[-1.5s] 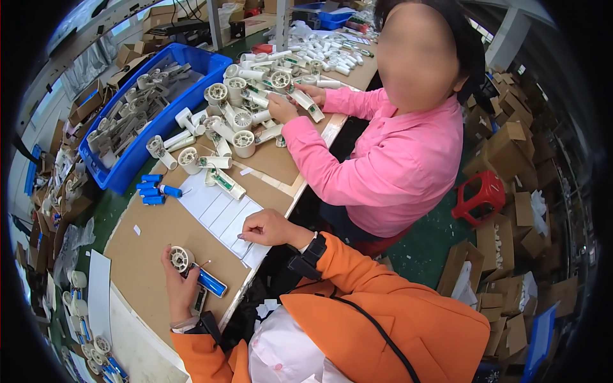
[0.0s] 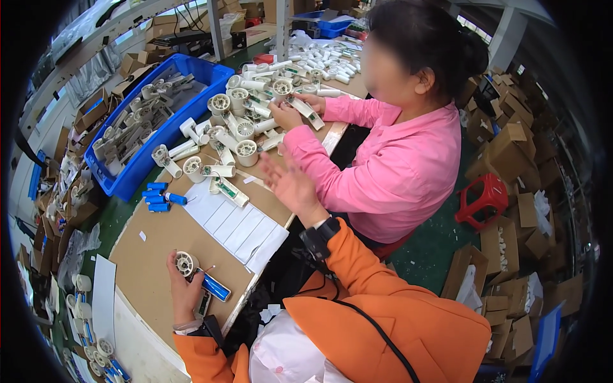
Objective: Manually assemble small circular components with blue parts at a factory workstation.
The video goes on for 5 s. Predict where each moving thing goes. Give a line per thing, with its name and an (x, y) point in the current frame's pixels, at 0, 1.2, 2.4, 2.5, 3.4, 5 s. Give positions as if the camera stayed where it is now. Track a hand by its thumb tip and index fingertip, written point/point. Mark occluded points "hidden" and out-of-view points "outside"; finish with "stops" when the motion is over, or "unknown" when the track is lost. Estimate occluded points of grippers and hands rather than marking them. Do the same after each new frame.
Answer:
left hand: (199, 274)/(176, 251) (198, 276)/(176, 249) (201, 276)/(163, 261) (205, 272)/(164, 261) (204, 274)/(185, 266) (192, 270)/(175, 245)
right hand: (283, 167)/(272, 151) (248, 233)/(254, 232) (220, 302)/(210, 260) (223, 300)/(214, 260) (219, 271)/(207, 246) (209, 266)/(207, 263)

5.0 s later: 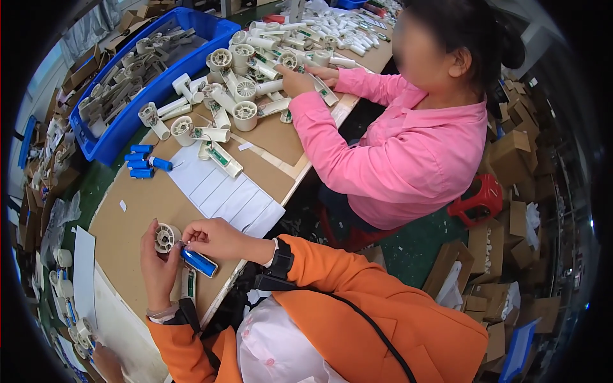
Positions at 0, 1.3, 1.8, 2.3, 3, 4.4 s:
white fan housing with blue battery: (185, 251) (182, 256) (180, 259) (184, 257) (181, 259) (178, 264)
left hand: (173, 247)/(155, 220) (178, 244)/(159, 215) (188, 252)/(162, 212) (197, 251)/(164, 211) (195, 250)/(164, 209) unknown
right hand: (192, 244)/(190, 241) (202, 231)/(203, 228) (198, 237)/(199, 233) (192, 233)/(191, 232) (193, 233)/(188, 232) (195, 236)/(188, 237)

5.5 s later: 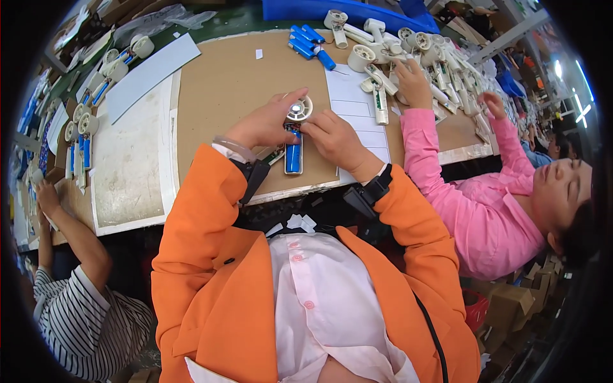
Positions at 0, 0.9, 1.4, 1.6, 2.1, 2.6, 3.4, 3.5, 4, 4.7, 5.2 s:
white fan housing with blue battery: (295, 134) (297, 129) (148, 133) (94, 138) (104, 140) stops
white fan housing with green circuit board: (373, 72) (373, 72) (373, 72) (373, 72) (373, 72) (372, 75) (295, 101) (281, 117) (266, 123) (274, 122) (272, 123)
left hand: (294, 140)/(305, 88) (298, 156)/(280, 123) (153, 152)/(144, 135) (122, 153)/(104, 135) (235, 146)/(224, 98) unknown
right hand: (313, 135)/(304, 128) (346, 148)/(346, 142) (344, 149)/(343, 144) (344, 149)/(345, 145) (348, 146)/(349, 137) (367, 104)/(381, 91) (313, 129)/(318, 124) (296, 140)/(302, 133) (292, 154)/(294, 134) (277, 182)/(278, 151) (287, 169)/(291, 149)

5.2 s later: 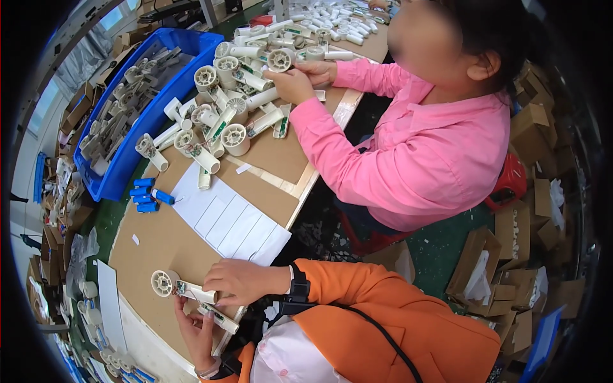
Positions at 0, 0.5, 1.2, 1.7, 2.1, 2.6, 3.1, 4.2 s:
left hand: (206, 314)/(177, 295) (216, 317)/(181, 293) (140, 337)/(140, 319) (176, 330)/(171, 313) (181, 328)/(169, 313) (208, 331)/(188, 313) (219, 317)/(201, 303) (228, 328)/(202, 310)
right hand: (222, 304)/(209, 291) (223, 300)/(210, 289) (244, 175)/(211, 175) (234, 209)/(219, 213) (221, 239)/(217, 221) (242, 271)/(225, 244) (237, 250)/(223, 232) (227, 274)/(234, 268)

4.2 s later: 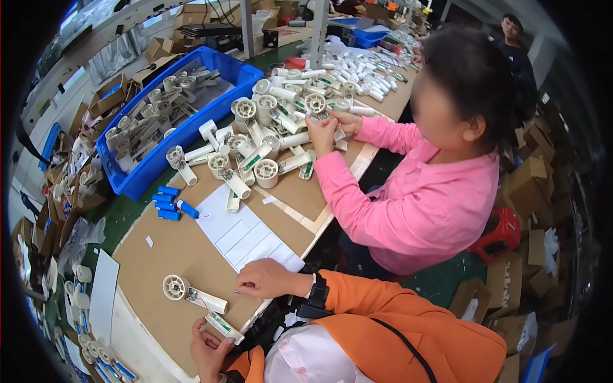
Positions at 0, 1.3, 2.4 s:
blue cylindrical battery: (188, 209) (188, 209) (204, 291)
left hand: (229, 341)/(205, 321) (222, 342)/(205, 327) (213, 315)/(190, 295)
right hand: (240, 290)/(247, 286) (216, 233)/(214, 222) (213, 298)/(212, 287)

